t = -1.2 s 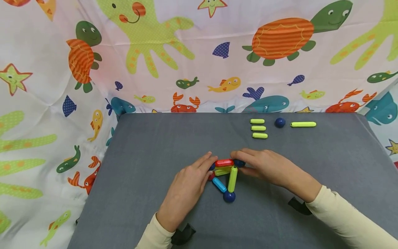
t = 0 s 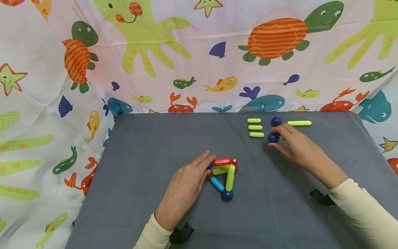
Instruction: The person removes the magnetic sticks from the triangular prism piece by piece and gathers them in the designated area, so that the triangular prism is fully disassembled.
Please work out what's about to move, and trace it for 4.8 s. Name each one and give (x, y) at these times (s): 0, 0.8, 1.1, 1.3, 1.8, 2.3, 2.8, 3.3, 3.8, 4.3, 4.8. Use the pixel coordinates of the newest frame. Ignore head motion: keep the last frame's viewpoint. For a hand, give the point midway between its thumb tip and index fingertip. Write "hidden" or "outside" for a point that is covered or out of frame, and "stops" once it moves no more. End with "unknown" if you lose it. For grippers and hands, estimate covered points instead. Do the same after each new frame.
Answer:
dark blue magnetic ball: (274, 138) (281, 131) stops
short red magnetic stick: (222, 162) (222, 162) (222, 162) (222, 162) (222, 162) (222, 162) (221, 162) (220, 163) (219, 163) (228, 155) (250, 143)
right hand: (271, 140) (280, 131) (280, 132) (279, 132) (258, 148) (236, 162) (220, 165) (215, 165) (216, 165) (223, 158) (247, 145)

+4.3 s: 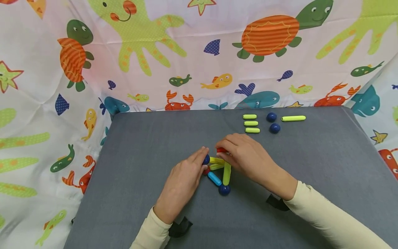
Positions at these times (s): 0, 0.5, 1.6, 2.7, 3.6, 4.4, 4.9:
short red magnetic stick: (223, 150) (245, 139) (253, 138) stops
short red magnetic stick: (231, 157) (231, 157) (231, 157) (231, 157) (238, 157) (239, 163) (239, 162)
right hand: (219, 153) (243, 140) (253, 139) (233, 155) (239, 157) (236, 166) (235, 165)

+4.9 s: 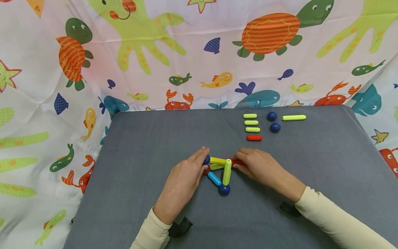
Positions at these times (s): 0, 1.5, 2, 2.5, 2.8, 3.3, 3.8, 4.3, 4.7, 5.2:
short red magnetic stick: (239, 162) (256, 146) stops
long lime green magnetic stick: (227, 172) (227, 172) (227, 172) (227, 172) (227, 172) (230, 175) (238, 187) (238, 188) (238, 188) (258, 171)
right hand: (235, 164) (256, 147) (255, 146) (250, 150) (232, 165) (232, 177) (241, 189) (236, 195) (239, 193) (259, 178)

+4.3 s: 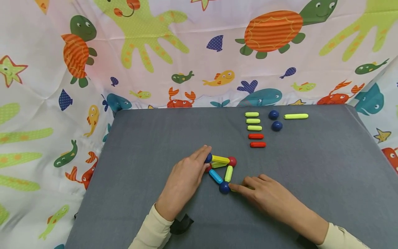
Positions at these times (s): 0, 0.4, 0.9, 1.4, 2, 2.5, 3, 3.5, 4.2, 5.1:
long lime green magnetic stick: (239, 186) (240, 185) (260, 169) (278, 149) (296, 129) (296, 127) (296, 125) (294, 125) (301, 124) (301, 124)
right hand: (238, 192) (240, 191) (260, 176) (285, 150) (296, 133) (295, 127) (294, 126) (290, 125) (238, 148) (208, 159)

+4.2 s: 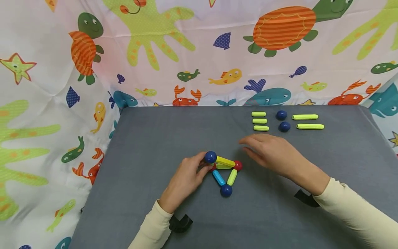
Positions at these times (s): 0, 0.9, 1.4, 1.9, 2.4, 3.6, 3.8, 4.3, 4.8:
dark blue magnetic ball: (210, 157) (214, 157) (214, 158) (217, 156) (219, 155) (244, 141) (262, 139) (287, 140) (290, 140)
right hand: (243, 149) (213, 160) (214, 160) (215, 159) (218, 158) (240, 144) (258, 142) (284, 143) (286, 142)

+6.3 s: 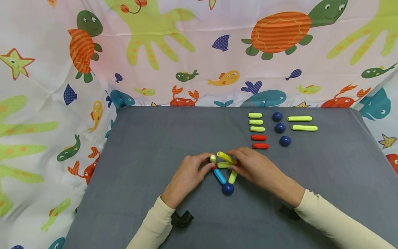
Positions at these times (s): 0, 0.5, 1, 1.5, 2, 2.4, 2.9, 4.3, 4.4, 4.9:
long yellow magnetic stick: (226, 157) (228, 156) (234, 156) (243, 152) (284, 143) (311, 143) (312, 142) (302, 140) (303, 140) (311, 141)
right hand: (230, 162) (232, 161) (234, 161) (244, 155) (281, 146) (308, 147) (313, 146) (298, 142) (288, 143) (237, 157)

